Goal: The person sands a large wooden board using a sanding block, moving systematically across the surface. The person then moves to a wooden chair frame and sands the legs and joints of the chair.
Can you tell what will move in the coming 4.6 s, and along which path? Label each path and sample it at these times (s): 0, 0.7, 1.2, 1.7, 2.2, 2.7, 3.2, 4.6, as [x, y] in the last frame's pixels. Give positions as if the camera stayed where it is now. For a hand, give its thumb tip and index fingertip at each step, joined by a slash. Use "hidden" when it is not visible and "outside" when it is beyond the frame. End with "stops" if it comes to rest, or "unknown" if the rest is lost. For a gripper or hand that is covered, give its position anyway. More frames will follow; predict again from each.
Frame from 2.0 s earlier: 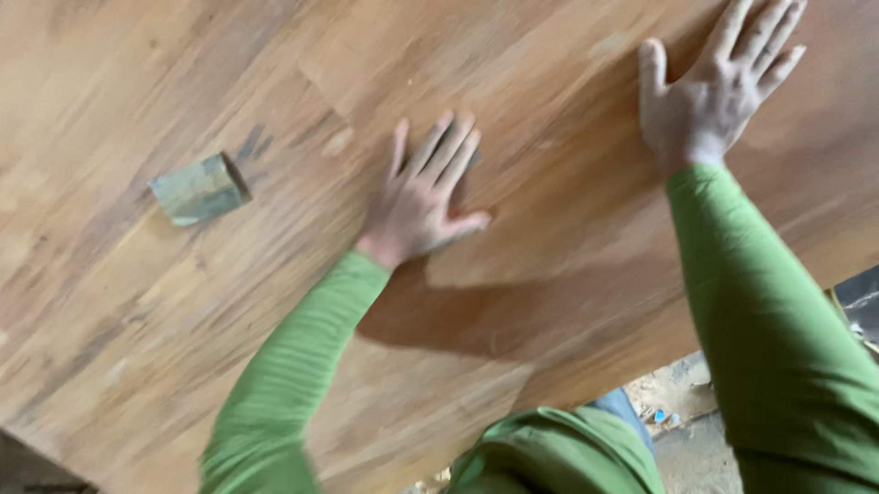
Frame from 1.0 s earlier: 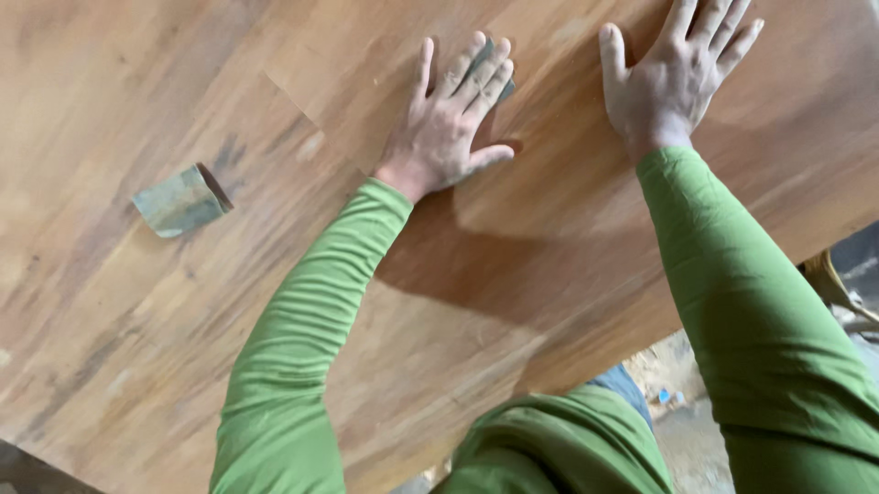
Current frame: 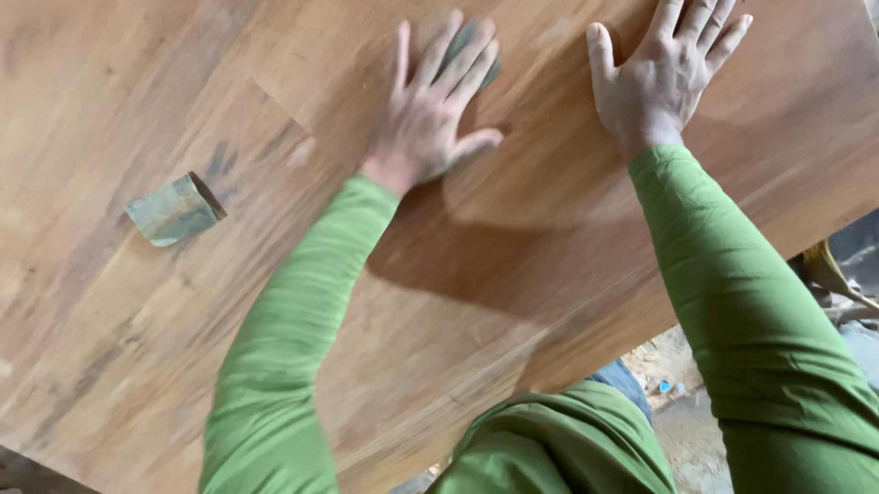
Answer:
small folded gray-green sandpaper pad: [470, 58] [450, 96] [412, 169] [414, 189] [399, 191] [404, 205] [432, 201] [431, 120]
left hand: [498, 148]/[488, 50] [493, 179]/[481, 81] [447, 237]/[435, 153] [455, 245]/[442, 156] [436, 256]/[424, 173] [451, 269]/[434, 182] [480, 258]/[459, 174] [495, 176]/[446, 98]
right hand: [595, 25]/outside [590, 25]/outside [591, 29]/outside [587, 43]/outside [592, 33]/outside [591, 34]/outside [591, 31]/outside [585, 25]/outside

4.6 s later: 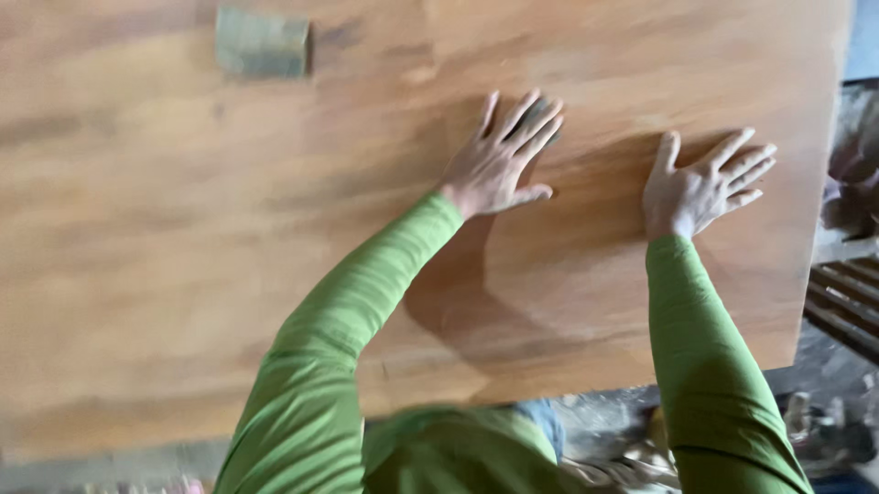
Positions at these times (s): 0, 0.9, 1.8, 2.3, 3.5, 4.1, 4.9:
small folded gray-green sandpaper pad: [537, 123] [495, 139] [506, 98] [501, 79] [468, 78] [536, 86] [456, 149]
left hand: [553, 196]/[561, 114] [295, 190]/[241, 204] [295, 190]/[240, 204] [291, 189]/[237, 204] [296, 188]/[242, 202] stops
right hand: [673, 133]/[757, 131] [501, 139]/[504, 125] [512, 168]/[487, 105] [513, 154]/[488, 86] [490, 154]/[455, 90] [547, 178]/[515, 103] [474, 223]/[435, 159]

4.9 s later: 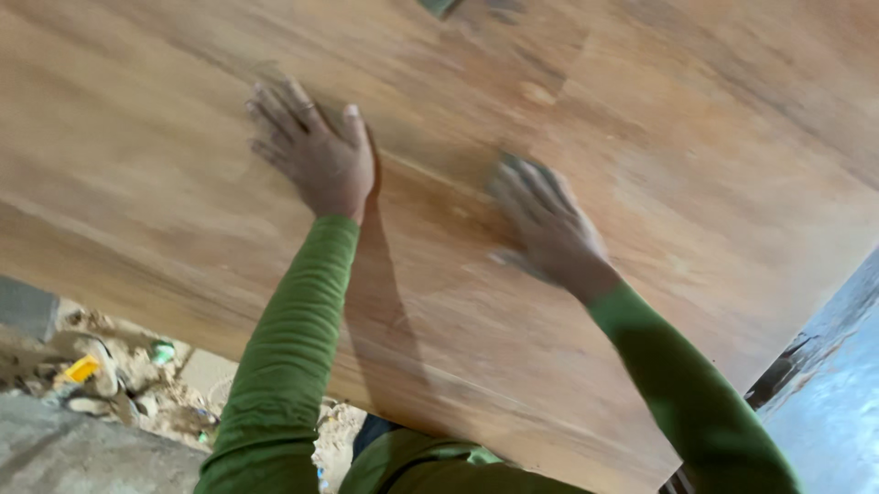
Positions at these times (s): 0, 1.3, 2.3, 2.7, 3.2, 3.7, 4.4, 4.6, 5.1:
small folded gray-green sandpaper pad: [522, 182] [343, 72] outside outside outside [335, 34] outside outside [222, 5]
left hand: [352, 105]/[282, 78] outside outside outside outside outside outside outside outside
right hand: [492, 256]/[498, 178] [317, 155]/[331, 59] [183, 96]/outside [221, 92]/outside [214, 79]/outside [266, 78]/outside [116, 13]/outside [182, 59]/outside [173, 79]/[198, 1]

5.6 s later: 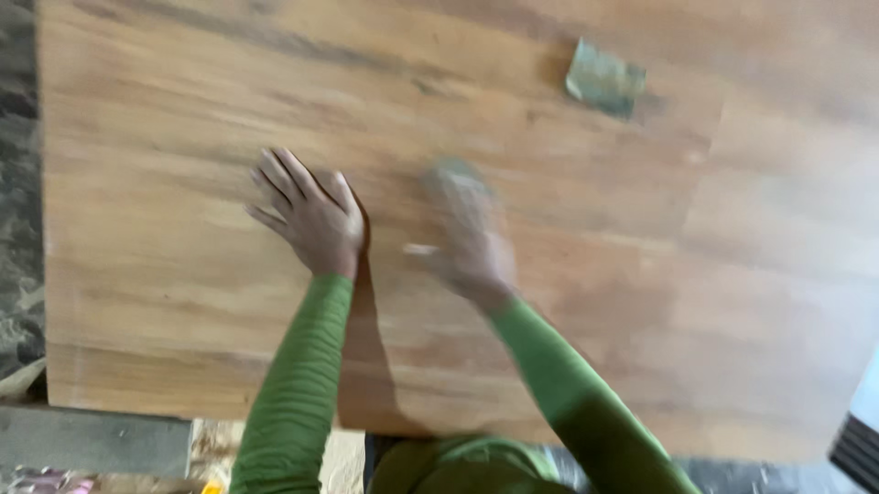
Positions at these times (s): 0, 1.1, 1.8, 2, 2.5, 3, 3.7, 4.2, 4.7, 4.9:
small folded gray-green sandpaper pad: [455, 184] [250, 183] [291, 190] [488, 258] [501, 264] [581, 311] [584, 366] [363, 425] [478, 447] [481, 442]
left hand: [339, 175]/[278, 150] [182, 203]/[101, 182] [153, 208]/[97, 178] [163, 201]/[97, 177] [250, 235]/[181, 213] [343, 284]/[296, 259] [417, 369]/[378, 354] [301, 421]/[255, 403] [289, 461]/[244, 447] [287, 454]/[245, 434]
right hand: [479, 242]/[518, 189] [230, 263]/[242, 191] [274, 271]/[285, 200] [409, 277]/[446, 232] [430, 304]/[469, 253] [519, 348]/[567, 306] [548, 404]/[574, 367] [350, 472]/[364, 425] [431, 463]/[473, 447] [455, 464]/[477, 441]

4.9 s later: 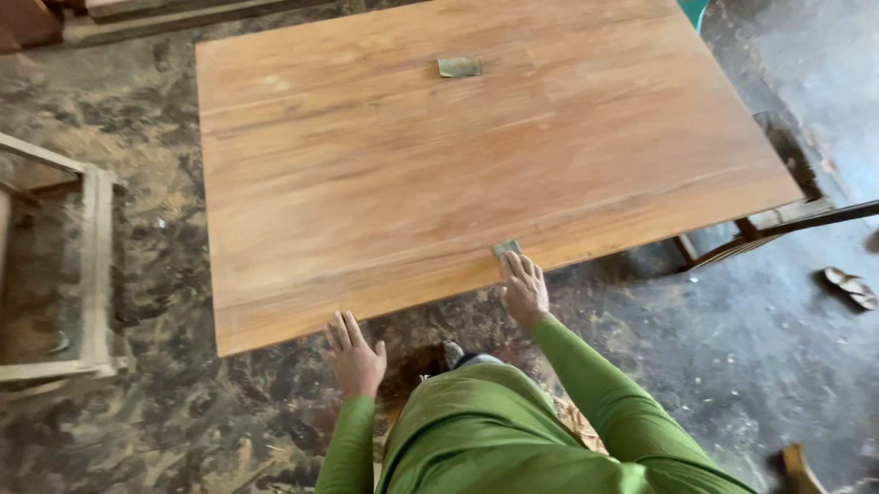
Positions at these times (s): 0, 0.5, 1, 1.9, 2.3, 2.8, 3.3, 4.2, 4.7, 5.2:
small folded gray-green sandpaper pad: [508, 255] [477, 268] [277, 316] [155, 304] [195, 246] [203, 168] [196, 124] [222, 189] [247, 190] [269, 139]
left hand: [382, 343]/[345, 313] [378, 339]/[348, 312] [269, 341]/[271, 329] [150, 309]/[148, 308] [191, 253]/[192, 254] [202, 174]/[206, 166] [195, 126]/[203, 123] [223, 188]/[231, 187] [244, 190]/[256, 181] [236, 150]/[260, 137]
right hand: [505, 290]/[504, 255] [484, 274]/[482, 269] [295, 309]/[295, 307] [213, 216]/[221, 216] [218, 172]/[232, 153] [220, 170]/[232, 151] [218, 171]/[231, 150] [230, 165]/[227, 173] [240, 185]/[245, 184] [222, 153]/[257, 140]

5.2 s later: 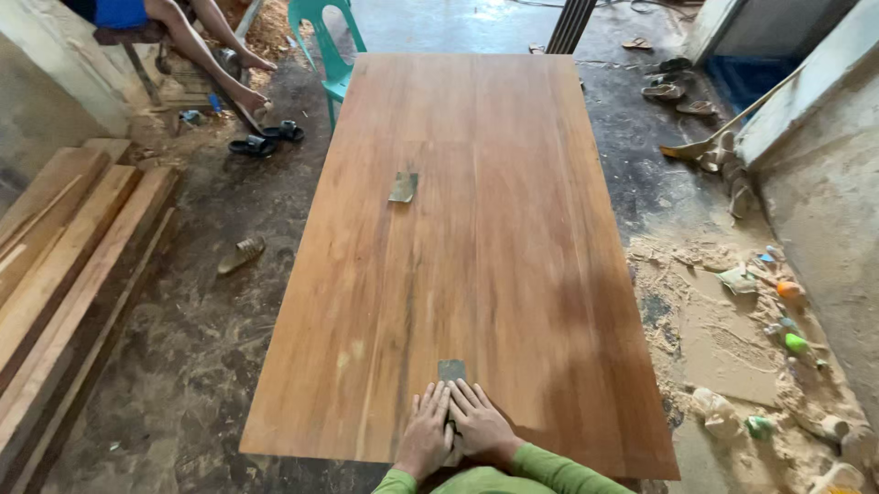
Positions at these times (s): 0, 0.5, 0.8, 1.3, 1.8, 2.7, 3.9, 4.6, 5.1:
small folded gray-green sandpaper pad: [452, 375] [449, 391] [448, 346] [454, 323] [442, 309] [422, 336] [429, 332] [435, 330] [436, 342]
left hand: [449, 419]/[444, 385] [464, 452]/[450, 398] [463, 386]/[451, 347] [459, 359]/[452, 329] [450, 344]/[441, 315] [438, 372]/[425, 342] [460, 357]/[429, 325] [469, 359]/[435, 327] [470, 373]/[437, 337]
right hand: [449, 437]/[446, 391] [450, 440]/[453, 400] [456, 381]/[449, 343] [446, 370]/[453, 337] [438, 357]/[446, 324] [419, 381]/[420, 345] [461, 296]/[480, 266] stops

